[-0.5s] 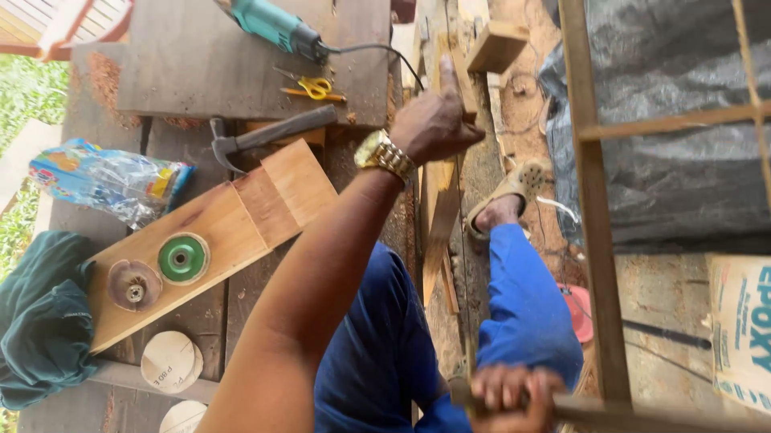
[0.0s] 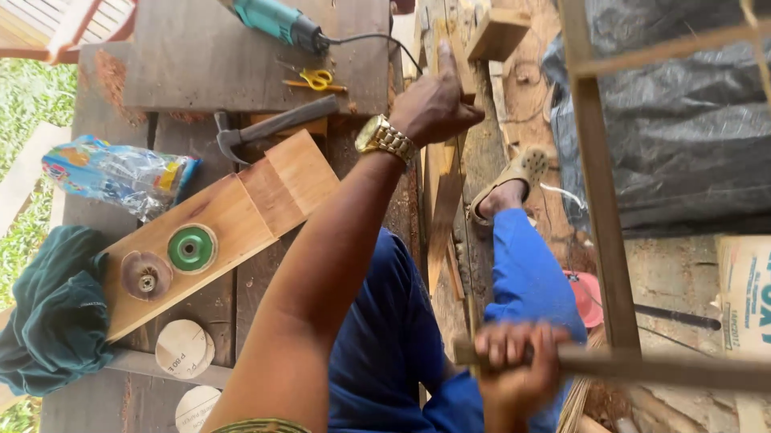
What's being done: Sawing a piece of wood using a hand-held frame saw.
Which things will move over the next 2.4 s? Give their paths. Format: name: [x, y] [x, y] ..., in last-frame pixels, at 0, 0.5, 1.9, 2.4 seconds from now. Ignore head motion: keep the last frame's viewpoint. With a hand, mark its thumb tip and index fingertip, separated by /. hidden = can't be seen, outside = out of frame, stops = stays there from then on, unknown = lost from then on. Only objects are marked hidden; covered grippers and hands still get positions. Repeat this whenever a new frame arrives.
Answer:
wooden frame saw: [596, 162] [578, 2] [580, 91] [604, 223]
right hand: [549, 336]/[534, 352] [537, 191]/[520, 215] [537, 239]/[516, 263] [558, 391]/[548, 397]

